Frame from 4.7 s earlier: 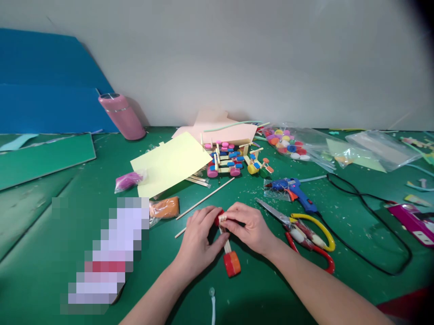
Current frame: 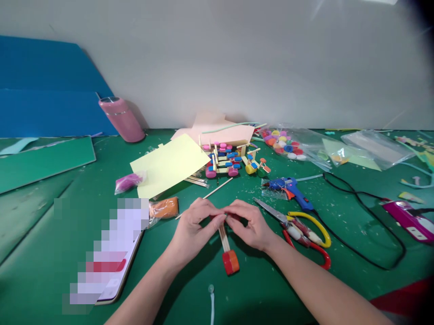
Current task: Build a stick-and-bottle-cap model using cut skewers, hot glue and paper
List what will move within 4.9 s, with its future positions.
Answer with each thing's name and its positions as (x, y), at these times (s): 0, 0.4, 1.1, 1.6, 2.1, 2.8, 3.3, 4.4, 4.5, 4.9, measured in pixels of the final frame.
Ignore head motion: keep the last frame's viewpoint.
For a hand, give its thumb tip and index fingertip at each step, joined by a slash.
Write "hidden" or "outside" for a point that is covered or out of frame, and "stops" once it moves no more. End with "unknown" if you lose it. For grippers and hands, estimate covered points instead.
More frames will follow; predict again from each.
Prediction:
left hand: (224, 217)/(228, 219) (224, 217)/(228, 219) (226, 222)/(227, 216) (223, 219)/(226, 219) (223, 220)/(227, 214) (223, 219)/(229, 214) (224, 219)/(230, 215) (220, 220)/(230, 213) (217, 221)/(231, 215) (211, 222)/(233, 216)

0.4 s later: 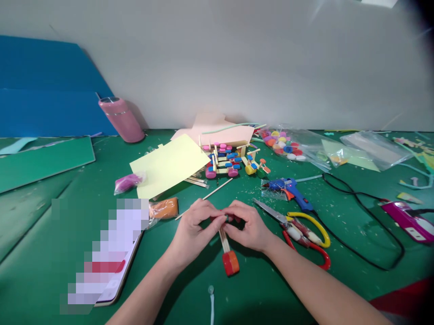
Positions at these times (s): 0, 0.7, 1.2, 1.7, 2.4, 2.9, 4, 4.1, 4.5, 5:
left hand: (225, 218)/(228, 220) (226, 222)/(227, 217) (223, 220)/(226, 220) (223, 220)/(227, 214) (223, 219)/(230, 215) (224, 219)/(230, 215) (220, 221)/(230, 214) (217, 221)/(231, 215) (211, 222)/(233, 217) (211, 222)/(232, 215)

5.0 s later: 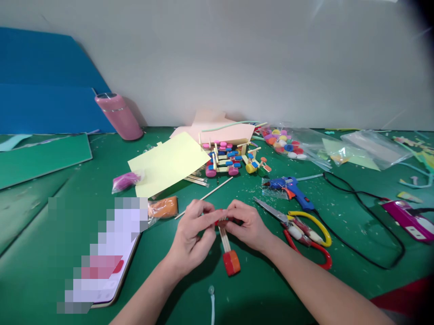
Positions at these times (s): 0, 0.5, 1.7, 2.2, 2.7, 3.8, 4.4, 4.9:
left hand: (212, 221)/(234, 214) (211, 222)/(233, 217) (212, 224)/(236, 215) (212, 226)/(233, 216) (212, 224)/(225, 206) (224, 220)/(228, 218) (223, 221)/(228, 217) (218, 220)/(225, 213)

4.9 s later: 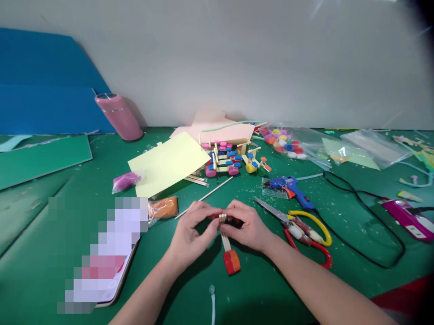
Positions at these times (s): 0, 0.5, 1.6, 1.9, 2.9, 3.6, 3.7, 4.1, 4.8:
stick model with red and orange bottle caps: (227, 243) (227, 242) (226, 243) (227, 243) (227, 242) (221, 221) (221, 220) (225, 220) (226, 219)
left hand: (218, 219)/(225, 213) (214, 224)/(230, 212) (213, 226)/(233, 214) (212, 225)/(226, 205) (214, 226)/(227, 212) (207, 221)/(208, 212) (208, 220)/(208, 213) (213, 223)/(212, 220) (219, 235)/(210, 206)
right hand: (220, 228)/(215, 220) (222, 224)/(216, 223) (223, 224)/(216, 225) (223, 225)/(216, 220) (230, 208)/(224, 203) (233, 214)/(227, 200) (230, 224)/(224, 204) (227, 224)/(220, 211) (230, 225)/(224, 211)

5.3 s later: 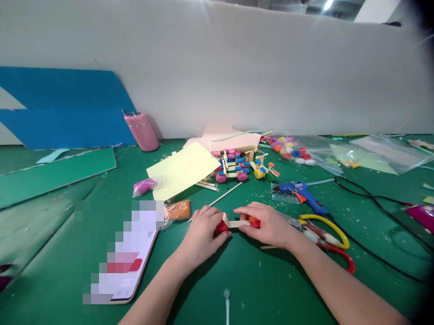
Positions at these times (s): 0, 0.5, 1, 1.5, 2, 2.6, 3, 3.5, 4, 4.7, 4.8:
stick model with red and orange bottle caps: (237, 224) (241, 224) (242, 220) (242, 218) (241, 217) (239, 225) (238, 227) (237, 230) (243, 238) stops
pale yellow paper sheet: (182, 171) (182, 171) (182, 171) (182, 171) (182, 171) (182, 171) (182, 171) (182, 171) (182, 168) (179, 151) (188, 146)
left hand: (229, 231)/(229, 228) (232, 230)/(233, 213) (229, 225)/(231, 219) (228, 224)/(230, 225) (225, 225)/(226, 212) (223, 219)/(230, 209) (226, 220)/(232, 209) (225, 221)/(230, 206) (203, 192)/(199, 195) (163, 155)/(166, 162) (177, 177)/(179, 180)
right hand: (242, 226)/(232, 214) (250, 204)/(241, 204) (252, 207)/(245, 207) (251, 207)/(245, 207) (264, 192)/(255, 192) (244, 231)/(243, 233) (243, 237)/(243, 242) (240, 237)/(241, 238) (246, 214)/(259, 225) (256, 200)/(262, 213) (259, 200)/(254, 206)

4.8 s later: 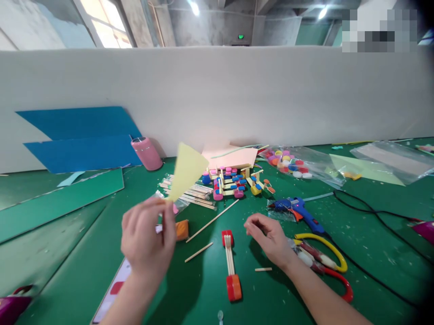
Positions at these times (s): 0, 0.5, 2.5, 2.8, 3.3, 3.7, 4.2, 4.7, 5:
pale yellow paper sheet: (186, 170) (231, 205) (212, 212) (189, 217) (157, 215) (132, 213) (146, 216) stops
left hand: (172, 209)/(173, 212) (220, 262)/(224, 249) (200, 302)/(216, 259) (209, 243)/(213, 261) (203, 237)/(209, 263) (185, 218)/(181, 212) (188, 221)/(183, 213) (185, 222)/(182, 217) (188, 221)/(186, 218)
right hand: (248, 226)/(246, 230) (241, 215)/(234, 200) (264, 196)/(268, 212) (252, 199)/(257, 218) (264, 181)/(251, 177) (319, 254)/(311, 236) (328, 274)/(315, 251) (308, 261)/(302, 241) (295, 270)/(285, 250)

